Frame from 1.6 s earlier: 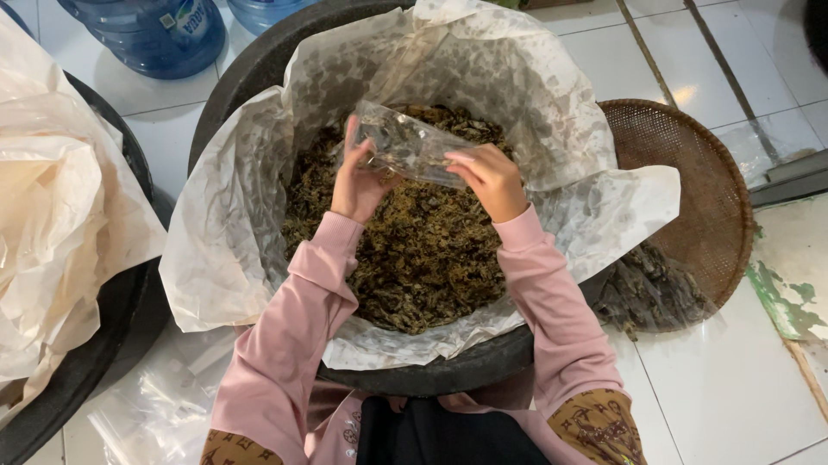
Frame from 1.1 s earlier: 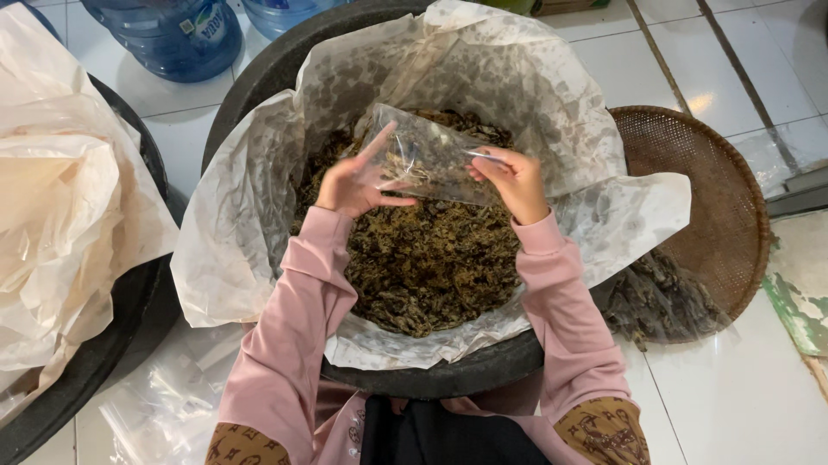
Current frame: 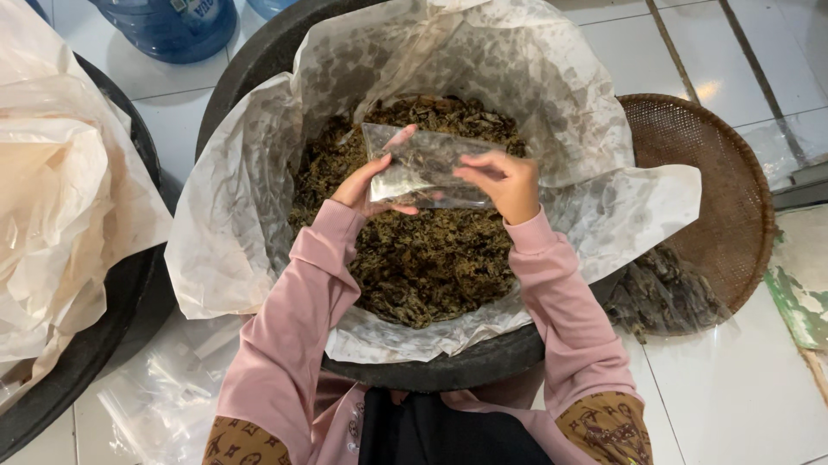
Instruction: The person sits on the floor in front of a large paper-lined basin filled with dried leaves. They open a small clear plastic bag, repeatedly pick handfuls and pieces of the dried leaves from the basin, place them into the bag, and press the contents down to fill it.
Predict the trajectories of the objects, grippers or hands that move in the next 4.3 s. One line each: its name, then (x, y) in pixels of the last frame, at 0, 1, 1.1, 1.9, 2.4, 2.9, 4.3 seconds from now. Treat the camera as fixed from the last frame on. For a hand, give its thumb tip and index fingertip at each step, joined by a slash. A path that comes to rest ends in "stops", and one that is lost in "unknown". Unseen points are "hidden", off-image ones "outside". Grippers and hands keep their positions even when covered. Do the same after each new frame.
small clear plastic bag: (430, 167) (436, 176) (437, 176) (420, 140) (417, 135) (438, 160) (444, 175)
curved dried leaf piece: hidden hidden hidden hidden (533, 101) (460, 130) hidden
left hand: (390, 155)/(414, 126) (399, 169)/(420, 132) (396, 165)/(418, 127) (357, 123)/(391, 96) (355, 122)/(386, 93) (389, 142)/(415, 115) (403, 154)/(433, 155)
right hand: (460, 173)/(465, 162) (466, 176)/(445, 160) (476, 173)/(455, 163) (480, 205)/(479, 197) (559, 114)/(564, 110) (487, 144)/(492, 138) (480, 168)/(463, 152)

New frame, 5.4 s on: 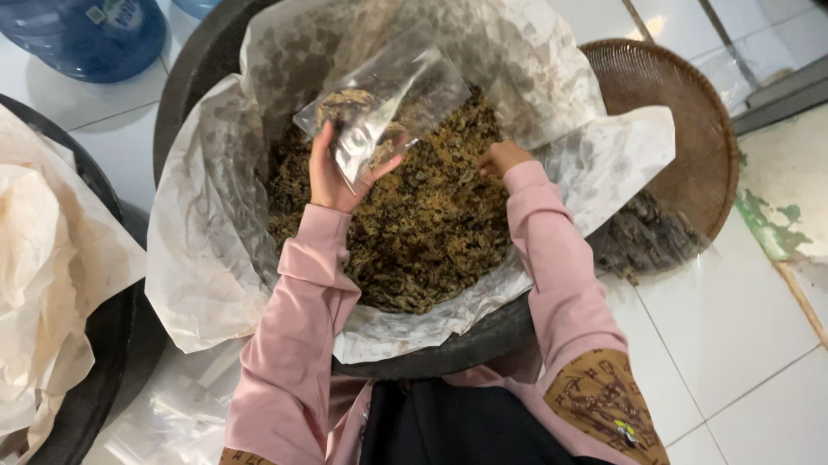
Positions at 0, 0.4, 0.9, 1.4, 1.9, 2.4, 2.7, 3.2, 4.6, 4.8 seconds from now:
small clear plastic bag: (383, 106) (392, 115) (409, 133) (408, 138) (416, 139) (415, 147) (413, 142) (420, 146) (416, 154) (420, 156)
slender dried leaf piece: hidden (518, 56) (428, 105) (406, 113) hidden hidden hidden hidden hidden hidden
left hand: (326, 126)/(362, 106) (346, 127)/(375, 114) (368, 138)/(391, 132) (376, 146)/(386, 139) (379, 147)/(384, 132) (379, 145)/(380, 126) (376, 142)/(379, 127) (391, 154)/(390, 143) (394, 165)/(394, 145) (394, 166)/(395, 149)
right hand: (480, 167)/(475, 168) (533, 80)/(526, 70) (464, 113)/(467, 96) (446, 125)/(455, 113) (470, 118)/(483, 116) (448, 140)/(457, 137) (450, 128)/(455, 125) (443, 138)/(451, 125) (447, 158)/(435, 137) (454, 159)/(445, 138)

